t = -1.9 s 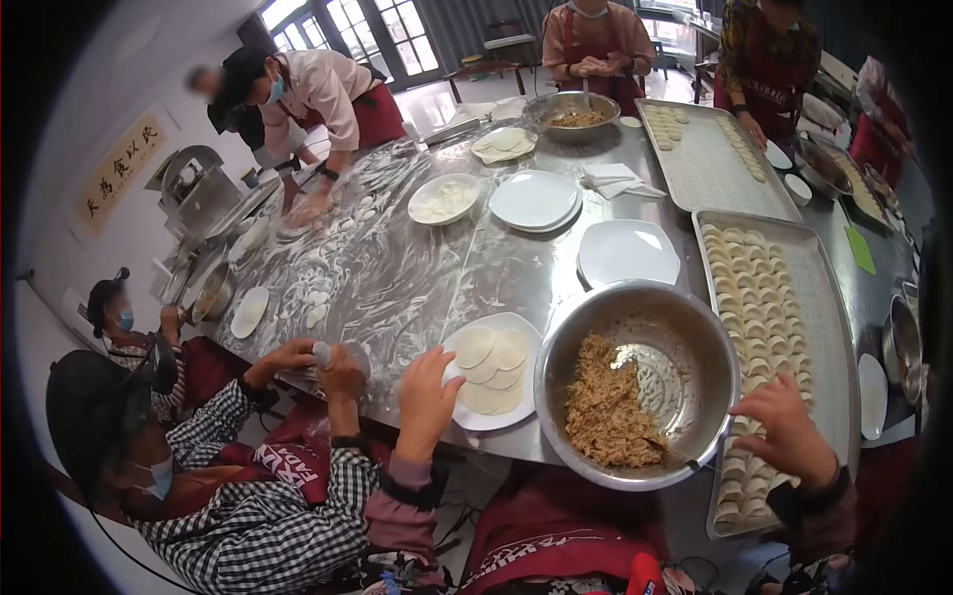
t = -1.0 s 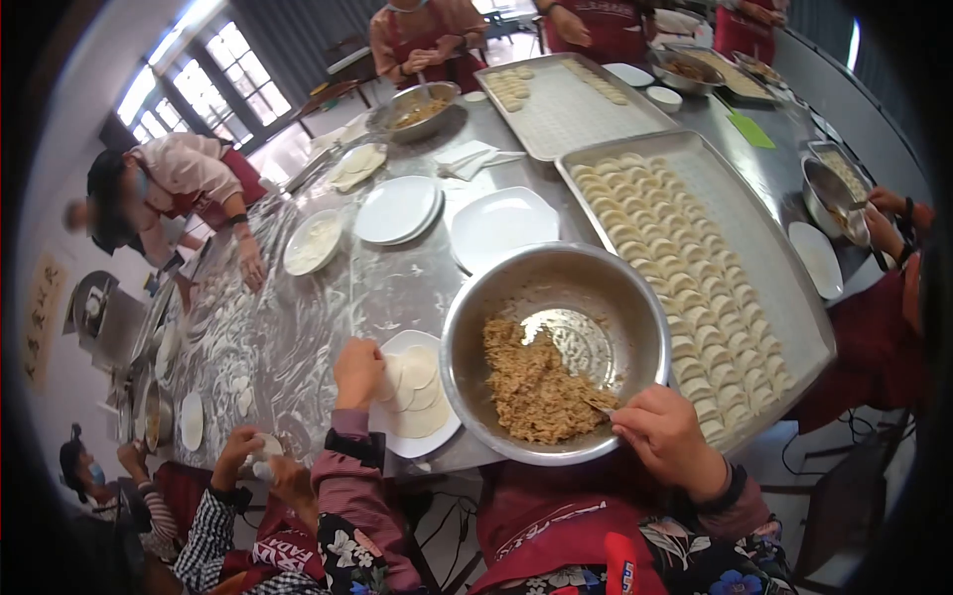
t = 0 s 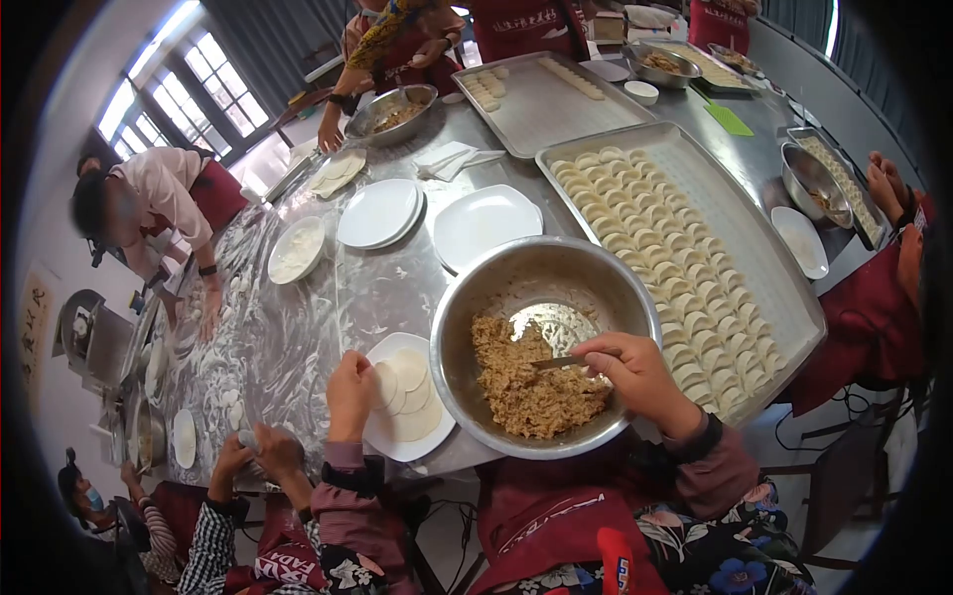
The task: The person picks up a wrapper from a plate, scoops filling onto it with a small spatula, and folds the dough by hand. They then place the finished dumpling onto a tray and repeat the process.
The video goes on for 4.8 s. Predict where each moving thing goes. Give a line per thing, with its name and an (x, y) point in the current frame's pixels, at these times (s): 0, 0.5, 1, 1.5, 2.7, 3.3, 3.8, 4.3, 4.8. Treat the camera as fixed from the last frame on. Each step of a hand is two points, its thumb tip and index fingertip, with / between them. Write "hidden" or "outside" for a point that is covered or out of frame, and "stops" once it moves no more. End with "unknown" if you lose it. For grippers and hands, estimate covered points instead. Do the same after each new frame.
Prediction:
round dumpling wrapper: (381, 382) (356, 383) (392, 445) (401, 445) (487, 447) (460, 442) (455, 442) (432, 443) (503, 465)
small metal spatula: (564, 361) (581, 368) (628, 373) (593, 344) (538, 447) (522, 431) (512, 462) (549, 426) (553, 442)
left hand: (370, 373)/(365, 368) (341, 387)/(340, 373) (389, 443)/(382, 409) (394, 454)/(392, 422) (436, 430)/(491, 387) (421, 424)/(468, 388) (421, 425)/(459, 390) (393, 420)/(431, 387) (459, 435)/(516, 411)
right hand: (593, 361)/(579, 356) (612, 348)/(599, 348) (659, 348)/(647, 349) (595, 318)/(595, 323) (584, 487)/(561, 480) (578, 449)/(563, 438) (565, 490)/(540, 484) (641, 423)/(623, 416) (614, 413)/(599, 413)

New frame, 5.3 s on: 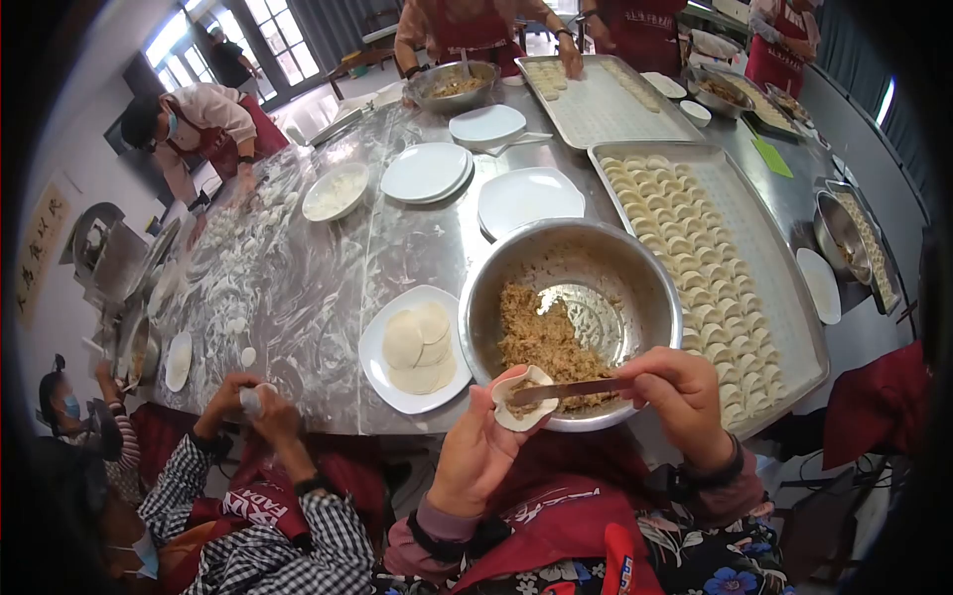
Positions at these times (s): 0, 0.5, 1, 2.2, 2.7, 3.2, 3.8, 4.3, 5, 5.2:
round dumpling wrapper: (523, 397) (434, 403) (563, 415) (567, 422) (559, 419) (559, 419) (561, 424) (567, 424) stops
small metal spatula: (570, 390) (638, 392) (668, 377) stops
left hand: (468, 384)/(522, 368) (380, 409)/(421, 378) (503, 398)/(560, 383) (565, 432)/(569, 396) (557, 439)/(551, 393) (558, 437)/(556, 400) (564, 432)/(561, 401) (567, 434)/(571, 403) (565, 435)/(568, 399) (573, 435)/(567, 390)
right hand: (644, 375)/(628, 370) (658, 405)/(655, 395) (634, 430)/(637, 404) (594, 413)/(596, 401) (584, 430)/(588, 413) (583, 428)/(592, 414) (590, 422)/(594, 407) (585, 427)/(595, 416) (583, 425)/(590, 418) (586, 417)/(593, 406)

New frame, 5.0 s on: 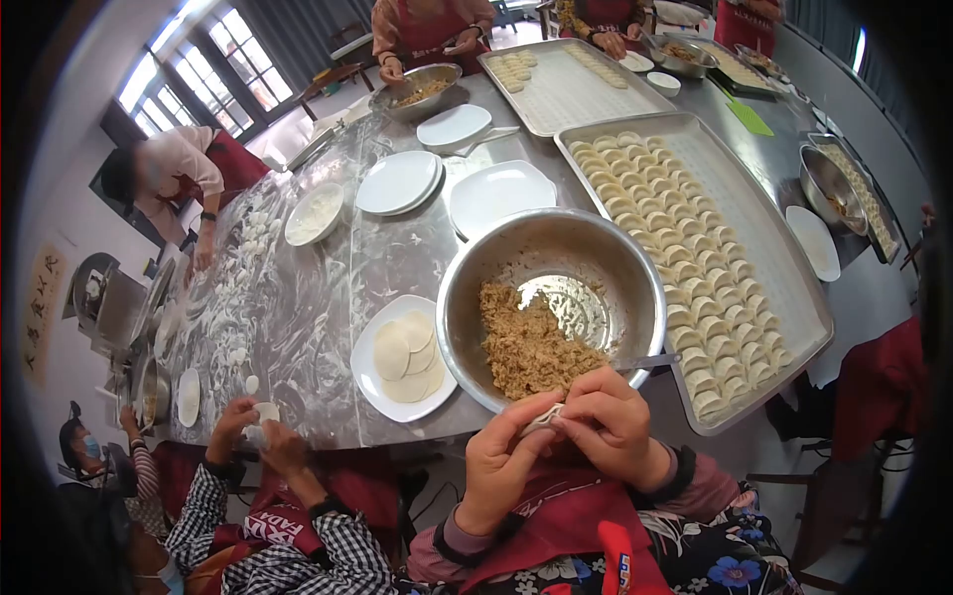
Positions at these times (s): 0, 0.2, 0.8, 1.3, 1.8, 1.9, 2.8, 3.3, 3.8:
round dumpling wrapper: (543, 418) (546, 417) (539, 408) (552, 405) (558, 410) (560, 412) stops
left hand: (545, 431)/(544, 395) (551, 430)/(541, 386) (540, 420)/(532, 379) (553, 416)/(552, 378) (562, 421)/(562, 382) (570, 423)/(572, 390) (563, 418)/(564, 381) (554, 414)/(544, 372) (560, 415)/(553, 374)
right hand: (559, 421)/(564, 413) (561, 412)/(566, 400) (558, 412)/(566, 401) (568, 401)/(575, 389) (570, 412)/(578, 402) (576, 413)/(584, 404) (572, 410)/(579, 399) (568, 408)/(572, 398) (564, 405)/(571, 389)

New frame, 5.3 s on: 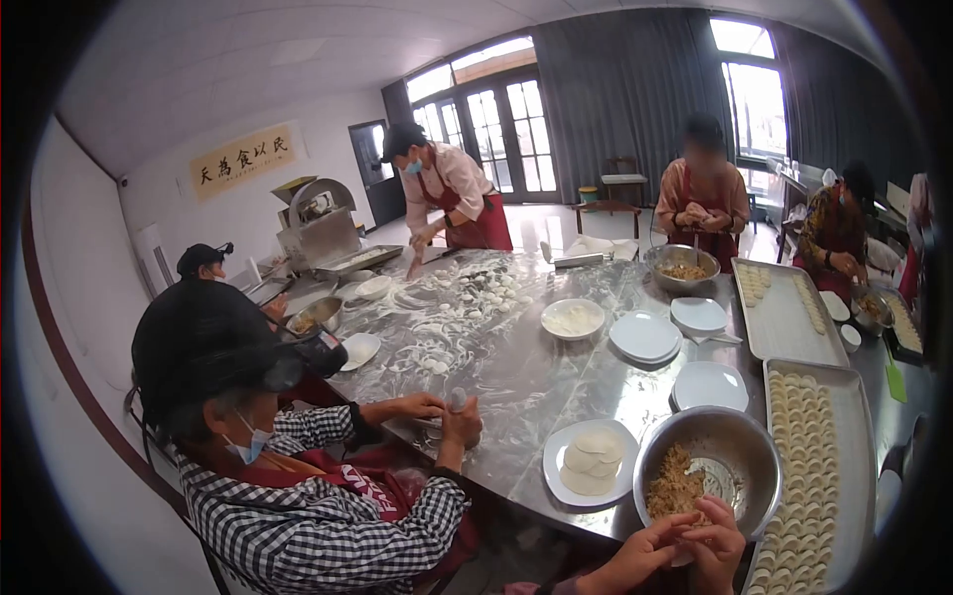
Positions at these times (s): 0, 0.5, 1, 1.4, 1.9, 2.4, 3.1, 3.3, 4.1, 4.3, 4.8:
round dumpling wrapper: (683, 547) (700, 540) (714, 525) (747, 524) (752, 525) (744, 523) (715, 531) (711, 532) (711, 533) (707, 538) (706, 539)
left hand: (685, 546)/(698, 513) (698, 536)/(709, 517) (715, 536)/(724, 510) (735, 517)/(749, 505) (735, 516)/(751, 509) (720, 507)/(741, 510) (705, 508)/(726, 514) (706, 510)/(727, 515) (707, 505)/(730, 520) (711, 505)/(733, 519) (718, 507)/(736, 524)
right hand: (685, 543)/(686, 534) (702, 534)/(704, 524) (722, 525)/(726, 509) (739, 521)/(744, 504) (750, 525)/(764, 501) (751, 523)/(759, 497) (721, 530)/(724, 513) (720, 529)/(722, 516) (711, 535)/(713, 523) (708, 541)/(710, 530) (705, 552)/(707, 541)

